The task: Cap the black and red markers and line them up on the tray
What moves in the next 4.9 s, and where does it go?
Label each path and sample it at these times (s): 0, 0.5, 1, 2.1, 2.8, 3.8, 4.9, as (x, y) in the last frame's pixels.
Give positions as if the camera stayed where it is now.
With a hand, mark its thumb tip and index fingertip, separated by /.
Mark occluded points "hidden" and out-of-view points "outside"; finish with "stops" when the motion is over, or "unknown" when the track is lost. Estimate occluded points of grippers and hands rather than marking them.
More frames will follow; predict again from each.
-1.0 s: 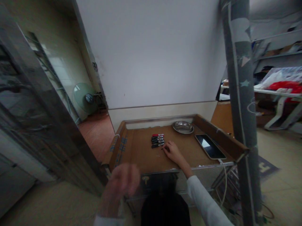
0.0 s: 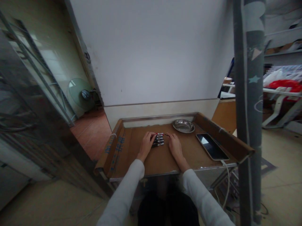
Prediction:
black marker: (158, 144) (158, 144) (159, 145) (158, 142) (140, 139) stops
black marker: (158, 141) (158, 141) (158, 141) (158, 141) (158, 141) (158, 141) (141, 140)
left hand: (155, 136)/(156, 136) (159, 139)/(160, 139) (161, 146)/(160, 144) (154, 138)/(154, 136) (150, 143)/(154, 142) (157, 143)/(158, 141) (145, 141)/(145, 139)
right hand: (169, 138)/(166, 133) (164, 140)/(160, 138) (169, 139)/(166, 138) (162, 144)/(160, 133) (164, 144)/(163, 143) (163, 144)/(161, 143) (164, 144)/(161, 135)

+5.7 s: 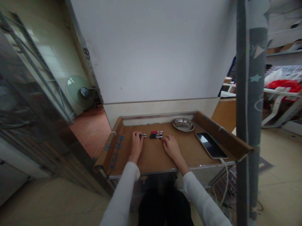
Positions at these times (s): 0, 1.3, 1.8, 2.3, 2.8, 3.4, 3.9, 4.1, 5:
black marker: (156, 137) (157, 138) (154, 142) (156, 142) (151, 141) (139, 139) stops
left hand: (142, 137)/(143, 135) (158, 142)/(160, 142) (158, 142)/(157, 141) (158, 142)/(158, 142) (154, 142)/(155, 140) (143, 140)/(145, 136) (153, 139)/(156, 137) stops
right hand: (165, 141)/(163, 140) (161, 143)/(159, 142) (167, 141)/(167, 141) (164, 141)/(163, 141) (162, 147)/(157, 137) (166, 141)/(161, 136) (164, 140)/(162, 137) (164, 139)/(163, 138) (162, 138)/(160, 138)

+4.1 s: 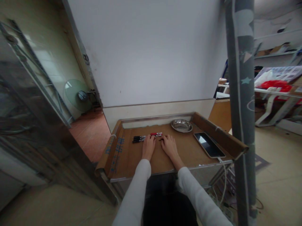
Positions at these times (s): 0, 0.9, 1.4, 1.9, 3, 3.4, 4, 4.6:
black marker: (156, 136) (156, 138) (157, 138) (157, 138) (157, 142) (154, 141) (140, 143) (139, 143)
left hand: (154, 140)/(155, 138) (155, 140)/(156, 140) (156, 140)/(158, 139) (157, 141)/(159, 139) (158, 143)/(158, 142) (155, 142)/(157, 141) (140, 144)/(142, 142) (150, 141)/(150, 138)

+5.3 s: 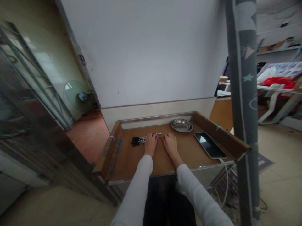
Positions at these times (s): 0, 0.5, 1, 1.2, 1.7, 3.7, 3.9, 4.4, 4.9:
red marker: (156, 134) (157, 134) (157, 135) (157, 143) hidden (136, 146) (136, 146) (137, 147) (148, 143)
right hand: (164, 138)/(165, 138) (163, 138)/(162, 139) (164, 141)/(163, 141) (167, 141)/(166, 141) (163, 144)/(159, 137) (159, 145)/(155, 144) (146, 148)/(141, 145) (142, 148)/(142, 147) (152, 143)/(150, 143)

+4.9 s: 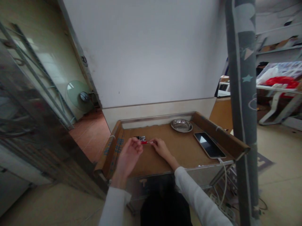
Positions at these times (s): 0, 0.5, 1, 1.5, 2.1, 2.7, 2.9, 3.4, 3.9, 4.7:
red marker: (147, 143) (156, 133) (156, 133) (150, 134) (155, 136) stops
black marker: (138, 143) (138, 143) (138, 143) (138, 143) (138, 143) (138, 143) (138, 143) (140, 142) (146, 146) (163, 137)
left hand: (140, 141)/(143, 139) (150, 131)/(150, 130) (152, 131)/(151, 129) (147, 131)/(146, 130) (152, 137)/(154, 136) (156, 140)/(154, 139) (154, 139)/(153, 137) (137, 143)/(140, 142) (141, 149)/(142, 148) (160, 135)/(160, 134)
right hand: (151, 142)/(150, 143) (158, 135)/(158, 135) (159, 134)/(157, 133) (160, 135)/(160, 133) (158, 142)/(156, 141) (159, 139)/(159, 139) (161, 137)/(160, 138) (164, 137)/(162, 138) stops

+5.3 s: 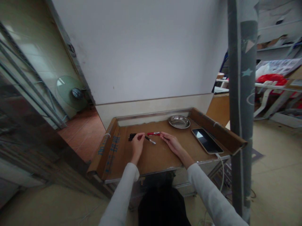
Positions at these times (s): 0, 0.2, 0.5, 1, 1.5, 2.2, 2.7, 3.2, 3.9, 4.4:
black marker: (135, 138) (135, 138) (135, 138) (135, 138) (135, 138) (135, 138) (135, 138) (135, 138) (136, 139) (155, 139)
black marker: (150, 140) (154, 142) (155, 143) (156, 138) (155, 138) (156, 138) (155, 137) (154, 136) (155, 137) hidden
left hand: (144, 135)/(145, 134) (147, 137)/(148, 137) (152, 142)/(154, 138) (158, 142)/(160, 141) (161, 147)/(163, 147) (154, 142)/(157, 142) (152, 141)/(153, 141) (149, 138)/(149, 138) (137, 140)/(137, 140) (155, 140)/(156, 138)
right hand: (164, 136)/(163, 134) (164, 136)/(163, 132) (168, 133)/(166, 131) (164, 136)/(160, 132) (164, 140)/(157, 134) (164, 140)/(162, 139) (162, 139)/(158, 138) (162, 137)/(160, 137) (164, 137)/(161, 136) (162, 134)/(158, 136)

